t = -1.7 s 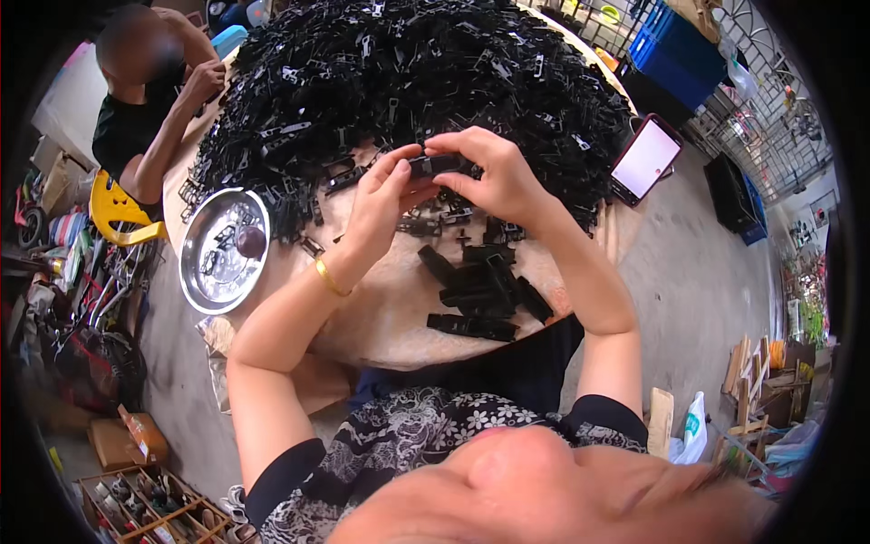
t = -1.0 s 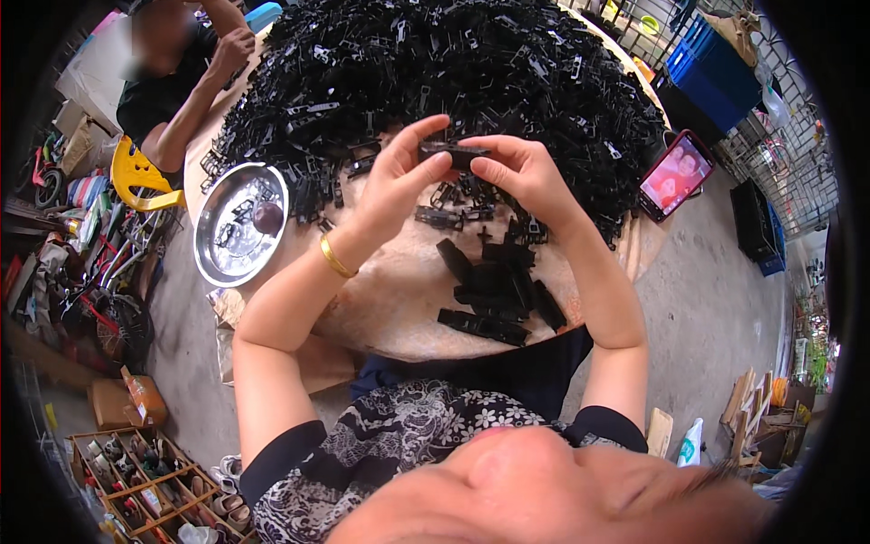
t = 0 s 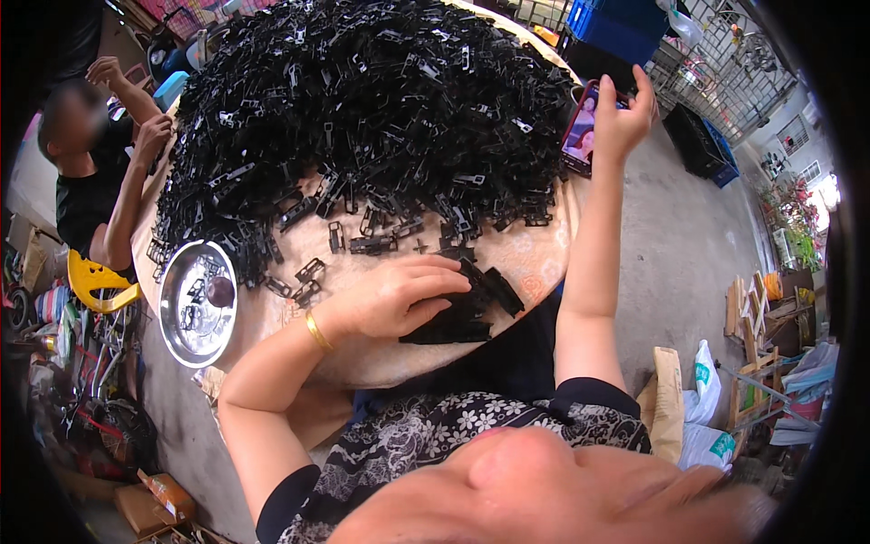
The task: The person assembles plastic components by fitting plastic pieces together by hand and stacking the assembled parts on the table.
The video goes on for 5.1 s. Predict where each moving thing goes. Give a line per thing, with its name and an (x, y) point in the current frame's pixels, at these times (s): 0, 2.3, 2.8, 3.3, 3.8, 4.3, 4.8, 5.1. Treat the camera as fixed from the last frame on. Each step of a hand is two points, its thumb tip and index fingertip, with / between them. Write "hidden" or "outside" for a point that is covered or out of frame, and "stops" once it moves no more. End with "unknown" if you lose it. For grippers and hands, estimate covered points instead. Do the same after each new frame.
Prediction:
black plastic latch assembly: (466, 276) (464, 281) (413, 281) stops
black plastic latch assembly: hidden hidden hidden hidden (321, 187) (327, 192) (333, 181) (341, 184)
left hand: (441, 304)/(466, 284) (445, 308)/(460, 286) (345, 182)/(343, 170) (269, 189)/(257, 170) (335, 177)/(309, 140) (321, 176)/(308, 148) (325, 171)/(332, 155) (331, 173)/(342, 157)
right hand: (601, 78)/(631, 69) (610, 119)/(640, 108) (433, 214)/(425, 204) (391, 244)/(377, 222) (386, 228)/(378, 211) (383, 190)/(376, 173) (391, 166)/(384, 156) (389, 174)/(381, 157)

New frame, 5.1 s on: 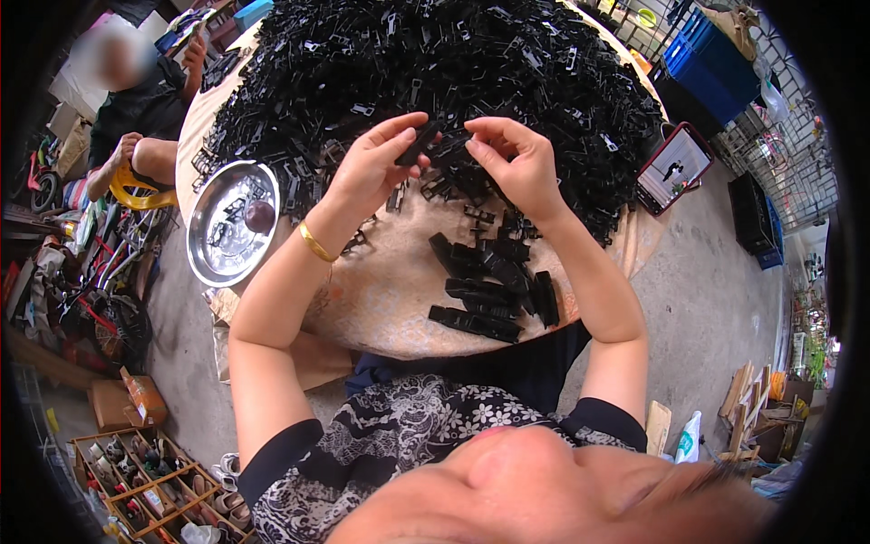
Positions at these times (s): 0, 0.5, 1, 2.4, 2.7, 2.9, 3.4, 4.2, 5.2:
black plastic latch assembly: (417, 144) (425, 155) (426, 158) (447, 142) (451, 142) (449, 143) (453, 141) (446, 137) (440, 152)
left hand: (411, 130)/(425, 117) (418, 143)/(427, 132) (419, 149)/(428, 135) (433, 146)/(443, 124) (434, 151)/(440, 123) (437, 154)/(435, 123) (438, 151)/(443, 122) (417, 131)/(434, 120) (437, 153)/(439, 118)
right hand: (471, 148)/(468, 129) (469, 154)/(456, 133) (461, 159)/(458, 132) (469, 144)/(472, 143) (466, 150)/(474, 150) (464, 152)/(474, 153) (465, 142)/(483, 125) (490, 92)/(493, 81) (460, 171)/(453, 141)

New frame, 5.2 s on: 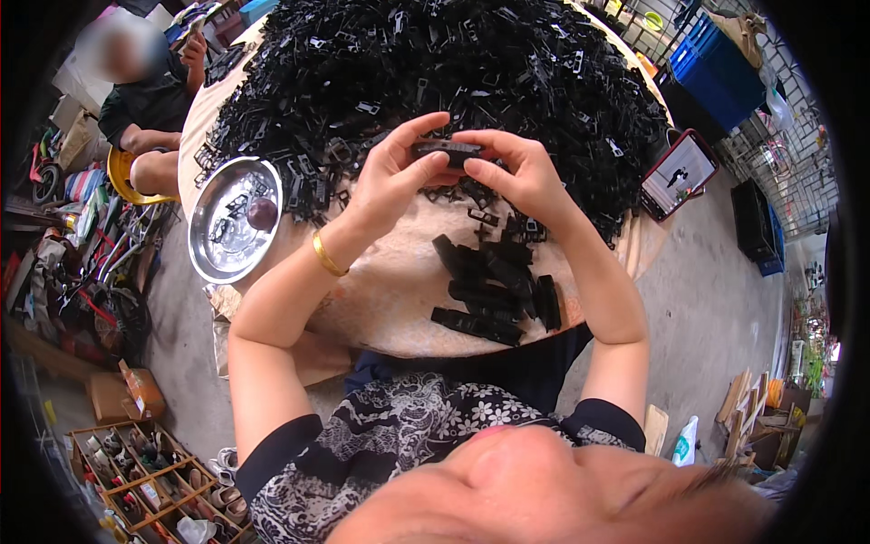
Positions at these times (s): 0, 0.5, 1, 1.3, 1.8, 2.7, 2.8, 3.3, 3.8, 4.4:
black plastic latch assembly: (446, 152) (462, 157) (497, 296) stops
black plastic latch assembly: hidden hidden hidden hidden (381, 144) (453, 171) (462, 165) (452, 160) (455, 161) (503, 227)
left hand: (443, 154)/(446, 119) (454, 168)/(460, 125) (486, 305)/(516, 296) (387, 134)/(387, 123) (373, 158)/(375, 148) (438, 166)/(451, 158) (435, 161)/(450, 152) (437, 155)/(453, 145) (439, 150)/(460, 137) (491, 238)/(511, 218)
right hand: (465, 172)/(459, 142) (489, 141)/(471, 132) (474, 215)/(473, 203) (489, 156)/(468, 143) (494, 148)/(474, 129) (467, 170)/(457, 151) (474, 166)/(467, 150) (473, 170)/(467, 157) (470, 182)/(457, 167) (422, 130)/(407, 116)

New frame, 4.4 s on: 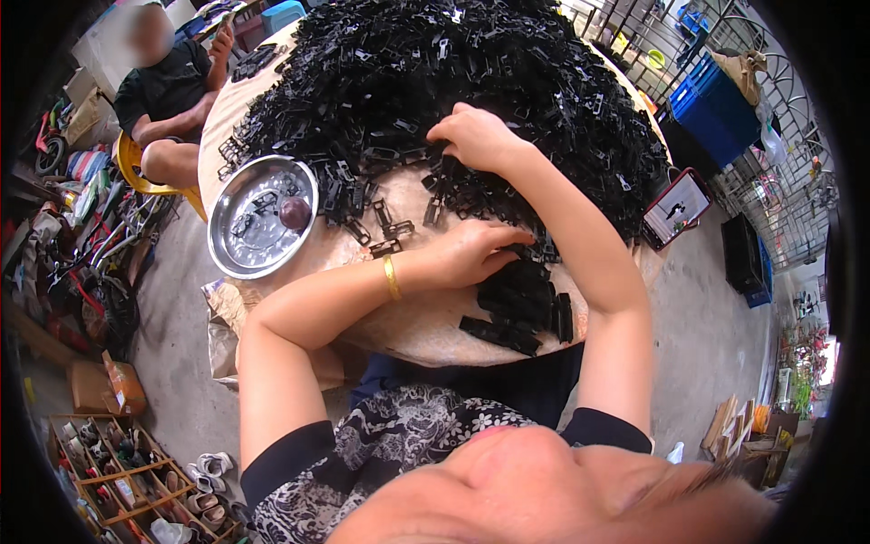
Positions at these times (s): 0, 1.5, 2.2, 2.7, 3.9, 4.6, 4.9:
black plastic latch assembly: (518, 249) (488, 184) (496, 185) (523, 272) (525, 326) hidden hidden
black plastic latch assembly: hidden hidden hidden hidden hidden (445, 142) (492, 179)
left hand: (511, 257)/(531, 239) (485, 183)/(483, 152) (483, 179)/(493, 156) (509, 271)/(525, 249) (446, 156)/(446, 146) (440, 149)/(442, 132) (475, 180)/(480, 169)
right hand: (450, 153)/(437, 138) (503, 198)/(500, 169) (527, 177)/(504, 175) (505, 194)/(506, 187) (494, 218)/(491, 191) (498, 196)/(501, 193) (514, 182)/(511, 171)

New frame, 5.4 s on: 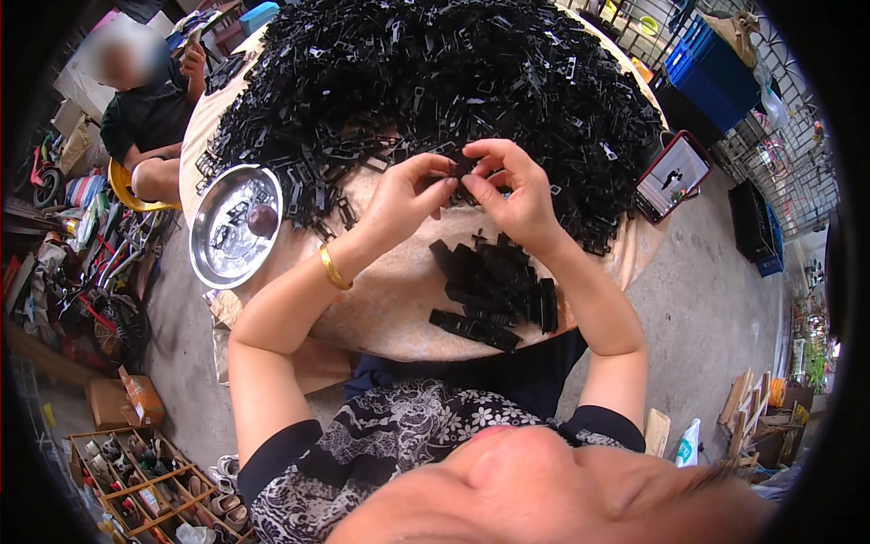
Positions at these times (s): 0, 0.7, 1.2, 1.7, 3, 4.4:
black plastic latch assembly: (458, 170) (451, 174) (452, 172) (425, 138) (439, 170) (456, 165)
left hand: (453, 183)/(455, 169) (437, 163)/(452, 161) (437, 167)/(453, 153) (399, 131)/(409, 118) (447, 174)/(449, 154) (435, 166)/(437, 154)
right hand: (472, 177)/(467, 150) (478, 174)/(474, 161) (474, 186)/(459, 174) (504, 154)/(509, 151) (464, 202)/(461, 173) (468, 181)/(473, 155)

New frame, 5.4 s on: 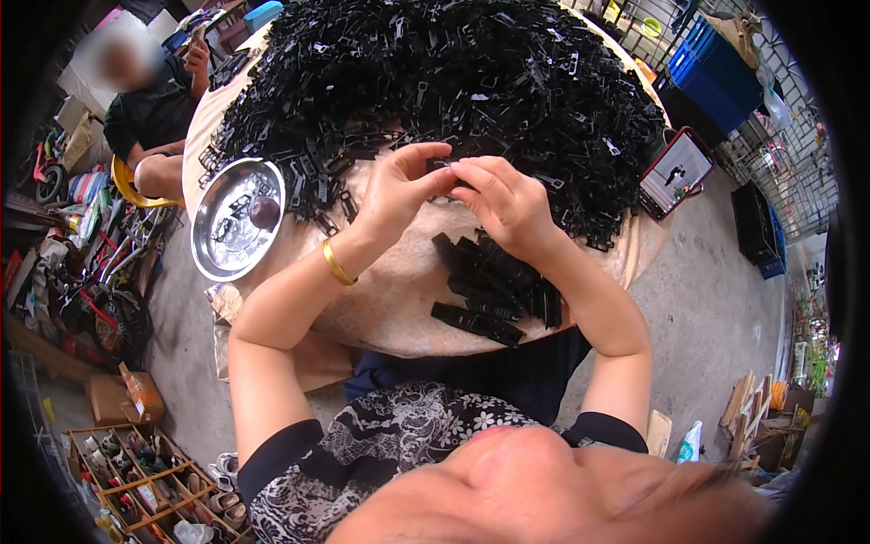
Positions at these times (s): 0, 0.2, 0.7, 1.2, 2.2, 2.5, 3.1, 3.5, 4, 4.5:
black plastic latch assembly: (454, 169) (459, 161) (460, 159) (466, 297) stops
black plastic latch assembly: hidden hidden hidden hidden (420, 143) (446, 159) (448, 172) (447, 162) (371, 155) (455, 177)
left hand: (455, 172)/(451, 151) (450, 165)/(445, 138) (448, 166)/(449, 138) (455, 225)/(466, 210) (430, 153)/(423, 132) (435, 148)/(443, 141) (437, 154)/(458, 156) (428, 142)/(444, 141) (365, 160)/(361, 148) (450, 195)/(455, 173)
right hand: (459, 192)/(461, 166) (464, 182)/(477, 141) (487, 156)/(477, 171) (471, 198)/(471, 169) (475, 172)/(475, 160) (473, 176)/(472, 162) (472, 190)/(464, 174) (468, 186)/(461, 161) (459, 192)/(459, 181) (455, 190)/(455, 162)

